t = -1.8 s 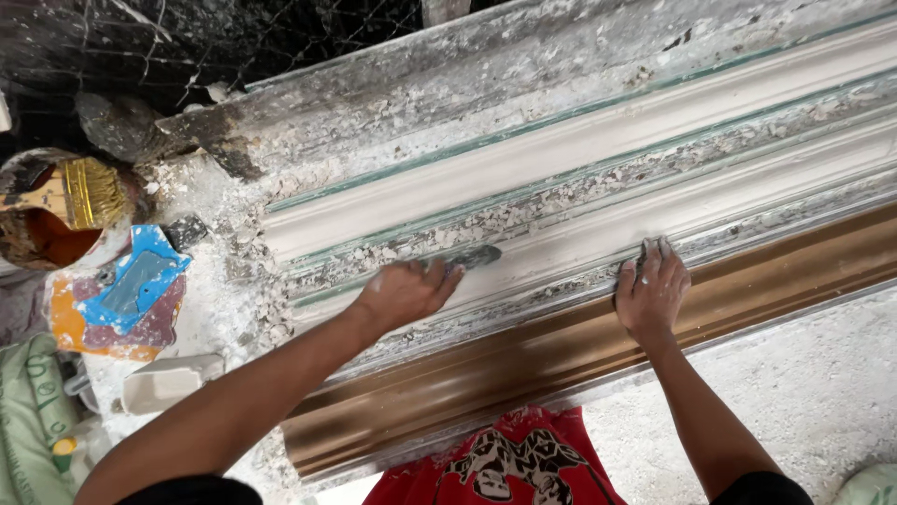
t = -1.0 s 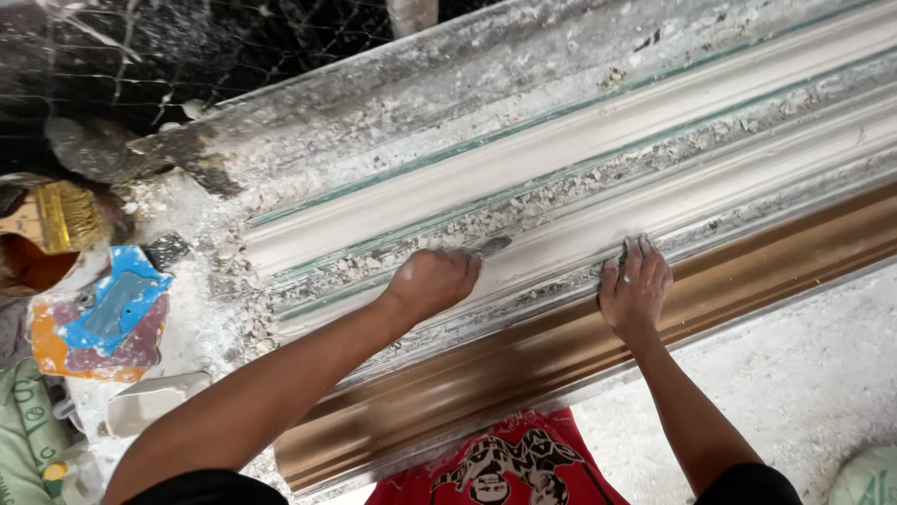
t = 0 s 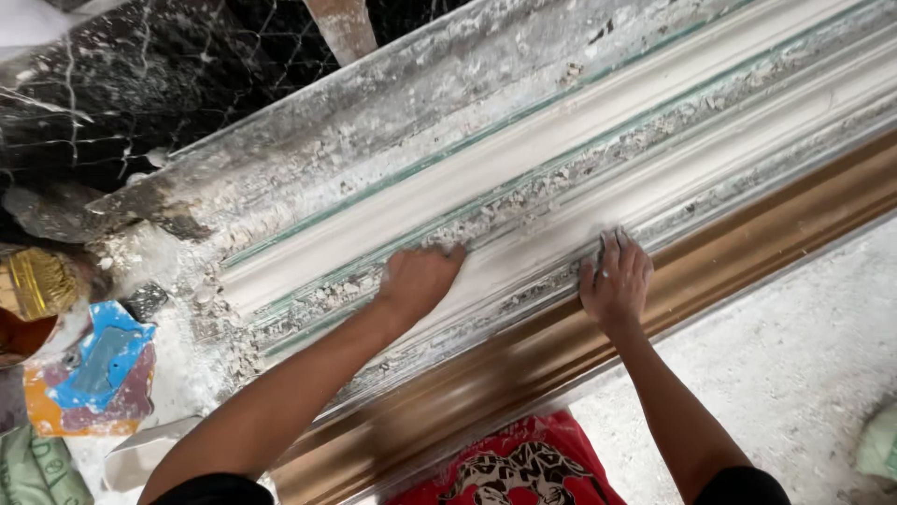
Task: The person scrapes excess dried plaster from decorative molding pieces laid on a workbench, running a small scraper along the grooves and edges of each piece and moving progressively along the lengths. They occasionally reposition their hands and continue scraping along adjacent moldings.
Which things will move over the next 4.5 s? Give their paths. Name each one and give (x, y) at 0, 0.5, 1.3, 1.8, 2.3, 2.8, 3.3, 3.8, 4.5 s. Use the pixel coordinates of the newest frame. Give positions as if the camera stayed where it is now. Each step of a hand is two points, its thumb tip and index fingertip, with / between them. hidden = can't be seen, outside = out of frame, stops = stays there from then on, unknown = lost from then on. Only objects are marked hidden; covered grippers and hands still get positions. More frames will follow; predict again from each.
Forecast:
small metal scraper: (460, 244) (468, 241) (478, 234) (496, 240) (526, 218) (662, 137) (700, 107) (585, 165) (675, 129)
left hand: (438, 266)/(452, 248) (454, 263)/(454, 246) (456, 257)/(475, 234) (449, 265)/(490, 241) (489, 249)/(500, 224) (633, 152)/(627, 151) (686, 120)/(670, 118) (571, 184)/(556, 174) (649, 154)/(657, 123)
right hand: (588, 261)/(609, 233) (586, 266)/(609, 237) (579, 264)/(602, 235) (562, 277)/(577, 243) (721, 183)/(745, 157) (715, 180)/(744, 151) (713, 175)/(741, 148) (711, 176)/(738, 149) (836, 133)/(848, 103)

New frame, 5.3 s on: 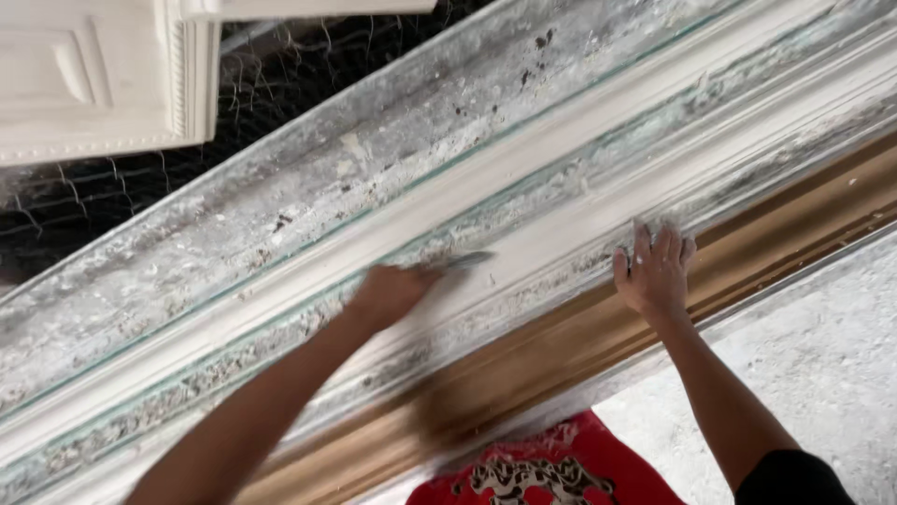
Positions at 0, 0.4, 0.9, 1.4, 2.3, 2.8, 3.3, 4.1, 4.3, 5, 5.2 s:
small metal scraper: (461, 262) (440, 279) (667, 142) (457, 256) (663, 135) (574, 184) (632, 152) (648, 163) (706, 138) (712, 131) (748, 112)
left hand: (413, 285)/(446, 268) (385, 316)/(411, 289) (637, 164)/(635, 162) (452, 265)/(445, 246) (652, 146)/(639, 159) (558, 203)/(544, 192) (608, 175)/(606, 149) (614, 193)/(633, 168) (666, 167)/(679, 147) (685, 162)/(692, 140) (704, 140)/(725, 114)
right hand: (620, 251)/(642, 221) (611, 255)/(633, 224) (598, 279)/(613, 245) (742, 185)/(757, 158) (749, 173)/(774, 142) (747, 179)/(766, 148) (758, 182)/(771, 148) outside stops

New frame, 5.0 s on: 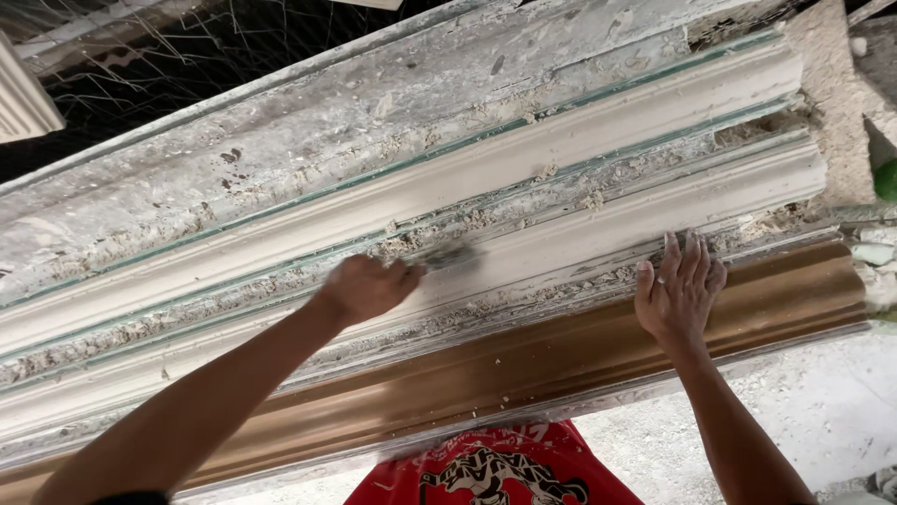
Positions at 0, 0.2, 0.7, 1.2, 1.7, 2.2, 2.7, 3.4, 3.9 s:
small metal scraper: (443, 258) (490, 243) (500, 239) (484, 242) (507, 236) (527, 232) (579, 199) (548, 206) (600, 195)
left hand: (403, 287)/(420, 264) (442, 262)/(467, 241) (455, 258)/(477, 237) (428, 263)/(454, 241) (461, 256)/(488, 232) (465, 257)/(492, 235) (554, 219)/(553, 202) (529, 222)/(523, 206) (576, 209)/(585, 201)

